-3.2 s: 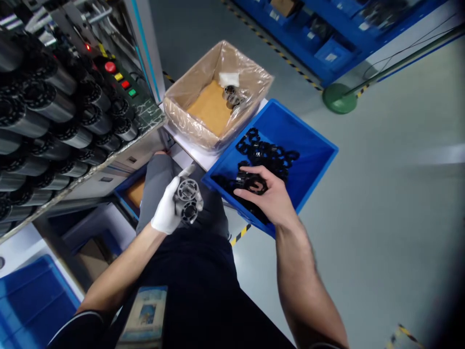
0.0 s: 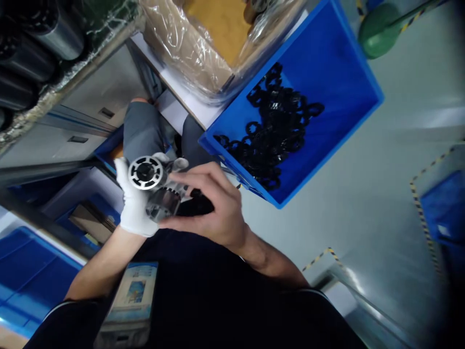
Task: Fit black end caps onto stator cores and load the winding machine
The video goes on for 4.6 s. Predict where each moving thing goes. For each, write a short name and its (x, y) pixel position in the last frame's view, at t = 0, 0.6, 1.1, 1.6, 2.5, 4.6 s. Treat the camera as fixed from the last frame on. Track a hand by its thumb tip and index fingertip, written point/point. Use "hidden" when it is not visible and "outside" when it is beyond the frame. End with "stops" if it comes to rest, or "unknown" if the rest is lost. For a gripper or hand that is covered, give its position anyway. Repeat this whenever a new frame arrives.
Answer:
pair of steel stator cores: (155, 187) (174, 193) (180, 193) (174, 195) (163, 190) hidden
black plastic end caps: (195, 204) (195, 187) (206, 178) (185, 182) hidden hidden
black plastic end cap: hidden hidden hidden hidden (229, 137) (164, 193)
left hand: (127, 147)/(163, 163) (176, 165)/(180, 159) (167, 161)/(190, 163) (166, 163)/(186, 165) (170, 175)/(169, 168) unknown
right hand: (160, 220)/(172, 181) (183, 193)/(173, 163) (199, 199)/(209, 175) (182, 198)/(185, 175) (225, 144)/(220, 135) (168, 208)/(163, 189)

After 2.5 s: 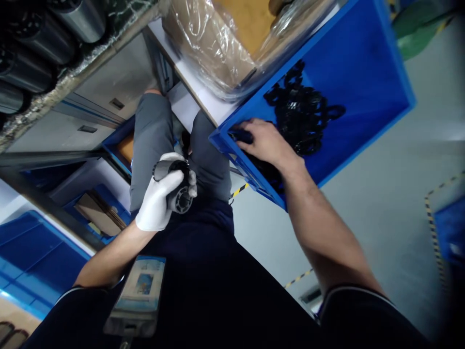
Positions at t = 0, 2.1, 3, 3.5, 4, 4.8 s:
pair of steel stator cores: (175, 185) hidden outside outside hidden hidden
black plastic end cap: (242, 136) (178, 187) hidden hidden hidden hidden
right hand: (237, 143)/(232, 133) (181, 204)/(178, 184) unknown

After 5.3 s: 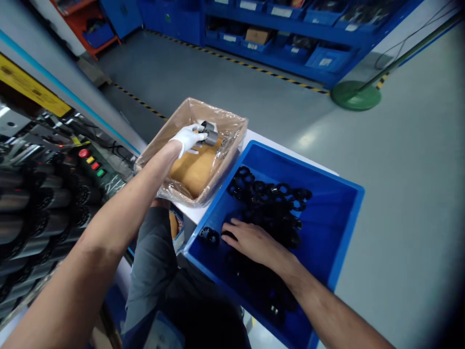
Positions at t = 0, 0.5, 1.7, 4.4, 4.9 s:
pair of steel stator cores: (209, 133) (132, 284) outside hidden hidden
black plastic end caps: hidden (229, 233) (240, 265) (109, 348) (112, 332)
left hand: (207, 138)/(207, 134) (135, 241)/(160, 248) (108, 325)/(132, 322) unknown
right hand: (224, 237)/(223, 235) (221, 243)/(220, 227) (224, 267)/(235, 250) outside outside/(99, 334)

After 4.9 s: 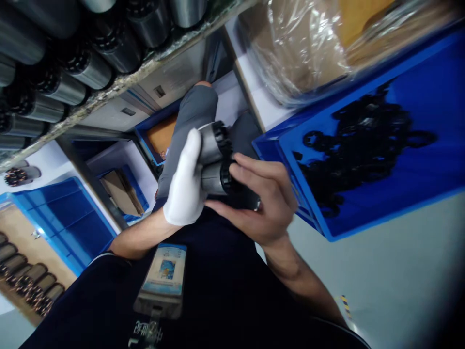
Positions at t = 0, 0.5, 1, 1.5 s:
black plastic end caps: hidden hidden (325, 135) (338, 164)
right hand: (210, 196)/(230, 172) (220, 201)/(232, 180) (315, 139)/(322, 132) (331, 158)/(354, 147)

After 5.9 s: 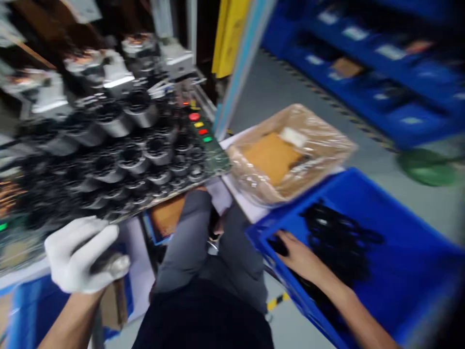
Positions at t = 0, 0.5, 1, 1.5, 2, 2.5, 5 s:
pair of steel stator cores: (303, 163) (303, 163) (306, 164) (319, 133) (255, 280) (233, 287) hidden
black plastic end caps: hidden hidden (274, 244) (301, 236) (324, 304) (268, 305) hidden
left hand: (125, 250)/(119, 224) (310, 157)/(318, 152) (309, 173)/(311, 166) (358, 116)/(349, 132) (266, 248)/(275, 253) (234, 277)/(247, 260) unknown
right hand: (271, 252)/(264, 237) (279, 264)/(266, 234) (277, 254)/(268, 238) (293, 238)/(288, 224) (294, 324)/(332, 305) (248, 308)/(260, 278) (231, 327)/(237, 282)

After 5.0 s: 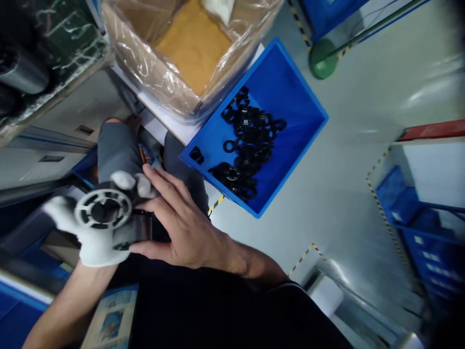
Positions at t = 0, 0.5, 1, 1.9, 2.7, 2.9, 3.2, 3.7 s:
pair of steel stator cores: hidden (165, 211) (129, 251) outside outside hidden hidden hidden
black plastic end caps: (196, 155) (200, 153) (211, 149) hidden hidden hidden outside hidden
right hand: (130, 254)/(140, 209) (201, 163)/(192, 151) (207, 154)/(204, 148) unknown

